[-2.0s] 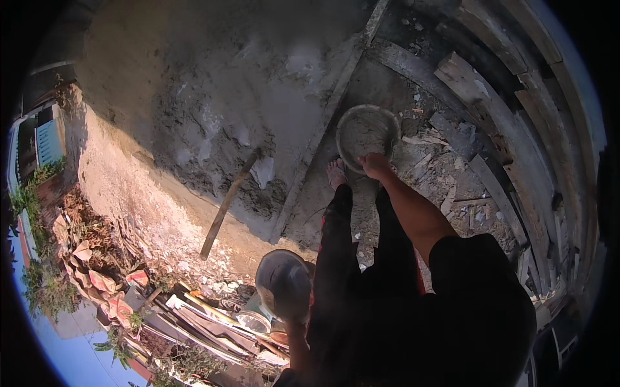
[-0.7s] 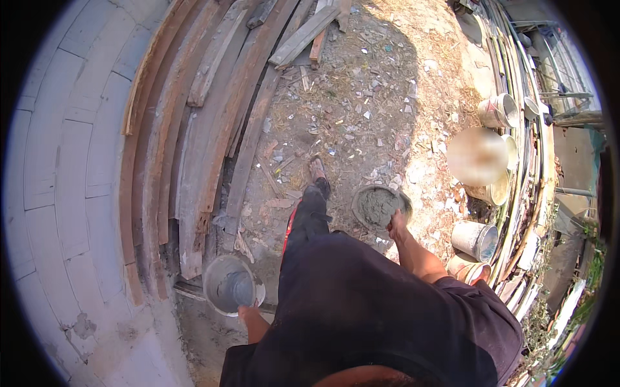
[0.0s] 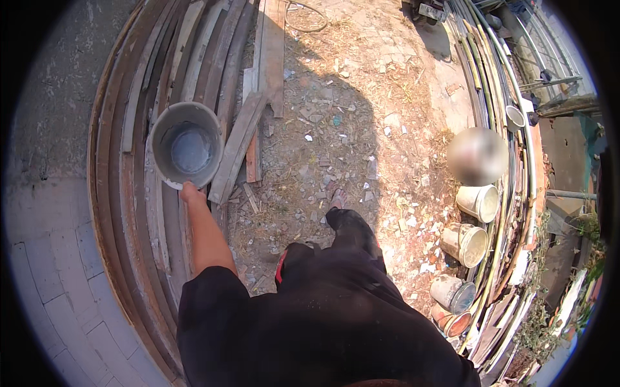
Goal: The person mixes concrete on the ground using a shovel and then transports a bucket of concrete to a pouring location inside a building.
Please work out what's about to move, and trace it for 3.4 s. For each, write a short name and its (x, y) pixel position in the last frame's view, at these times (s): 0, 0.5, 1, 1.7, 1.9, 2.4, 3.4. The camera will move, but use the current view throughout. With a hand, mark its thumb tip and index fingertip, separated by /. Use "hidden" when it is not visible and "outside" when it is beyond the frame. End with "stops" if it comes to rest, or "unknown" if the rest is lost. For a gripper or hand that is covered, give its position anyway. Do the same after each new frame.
cement-coated bucket with wire handle: (374, 242) (390, 187) (390, 71) outside outside outside outside
round grey plastic bucket: (187, 145) (241, 70) outside outside outside outside outside
left hand: (188, 180)/(189, 180) (238, 86)/(238, 95) (236, 8)/(235, 15) outside outside outside outside
right hand: (395, 284)/(393, 287) (405, 221)/(405, 222) (413, 85)/(414, 84) outside outside outside outside

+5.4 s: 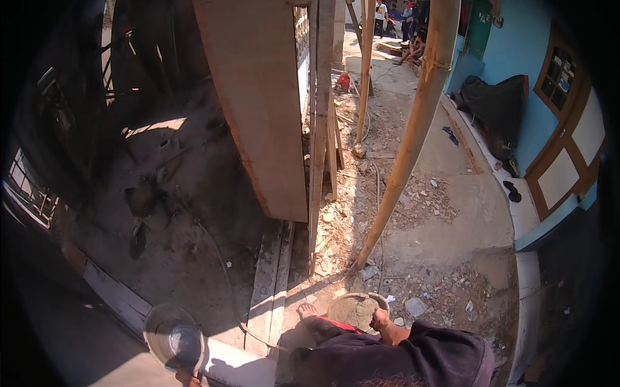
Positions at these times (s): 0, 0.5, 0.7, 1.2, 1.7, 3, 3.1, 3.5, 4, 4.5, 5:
cement-coated bucket with wire handle: (356, 313) (310, 297) (309, 300) (243, 266) (222, 207) (202, 122) (200, 118) (201, 103) (209, 93) (216, 85) (236, 68)
round grey plastic bucket: (175, 339) (182, 367) (170, 353) (100, 268) (102, 206) (146, 117) (150, 112) (174, 99) (207, 81) (229, 71) (243, 75)
left hand: (188, 364)/(187, 367) (206, 383)/outside (187, 366)/(187, 372) (107, 278)/(112, 285) (95, 219)/(97, 223) (137, 120)/(137, 124) (142, 115)/(142, 118) (163, 98)/(163, 101) (196, 77)/(195, 80) (221, 67)/(221, 70) (233, 72)/(234, 75)
right hand: (372, 308)/(372, 314) (333, 294)/(334, 299) (330, 301)/(339, 296) (267, 274)/(277, 276) (232, 214)/(231, 215) (208, 119)/(205, 120) (206, 115)/(203, 115) (203, 101)/(200, 101) (197, 97)/(197, 99) (213, 84)/(214, 83) (235, 63)/(232, 61)

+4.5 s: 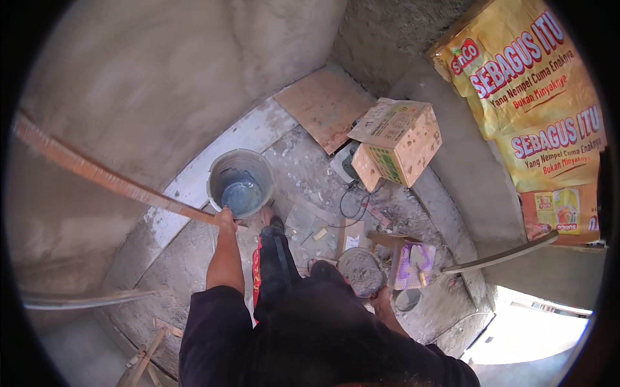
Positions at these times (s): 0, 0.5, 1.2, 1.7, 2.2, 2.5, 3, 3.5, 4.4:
cement-coated bucket with wire handle: (360, 272) (319, 189) (245, 127) (252, 111) (253, 148) (250, 148) (236, 134) (236, 135) (246, 132)
round grey plastic bucket: (239, 184) (240, 148) (242, 142) stops
left hand: (226, 204)/(228, 205) (228, 166)/(230, 169) (239, 193)/(246, 196) (258, 142)/(265, 129) (271, 171)/(272, 161) (268, 173)/(268, 163) (253, 161)/(261, 150) (238, 157)/(243, 160) (219, 141)/(221, 148)
right hand: (382, 283)/(378, 282) (357, 203)/(355, 210) (271, 118)/(284, 121) (218, 56)/(238, 49) (227, 122)/(237, 117) (223, 131)/(233, 125) (210, 119)/(219, 116) (233, 99)/(242, 100) (277, 115)/(280, 122)

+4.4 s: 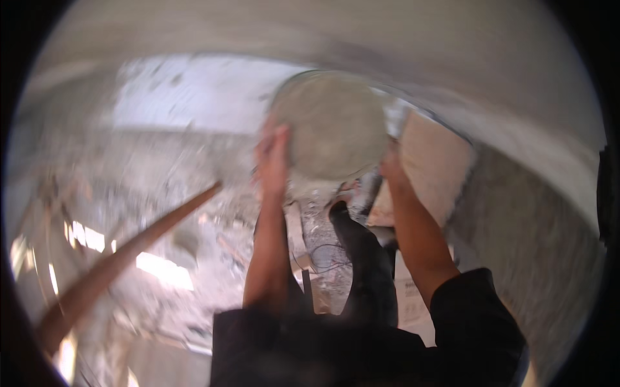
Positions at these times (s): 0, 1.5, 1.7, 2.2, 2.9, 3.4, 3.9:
cement-coated bucket with wire handle: (327, 126) (394, 149) (355, 173) (258, 233) (180, 279) (161, 333) (201, 345)
left hand: (279, 136)/(271, 126) (295, 327)/(294, 302) (268, 330)/(267, 309) (228, 328)/(236, 309) (241, 318)/(247, 302) (245, 352)/(248, 340) (269, 353)/(267, 345)
right hand: (379, 138)/(370, 140) (430, 123)/(417, 127) (323, 141)/(318, 148) (184, 248)/(194, 247) (127, 282)/(137, 274) (145, 340)/(150, 337) (180, 357)/(181, 351)

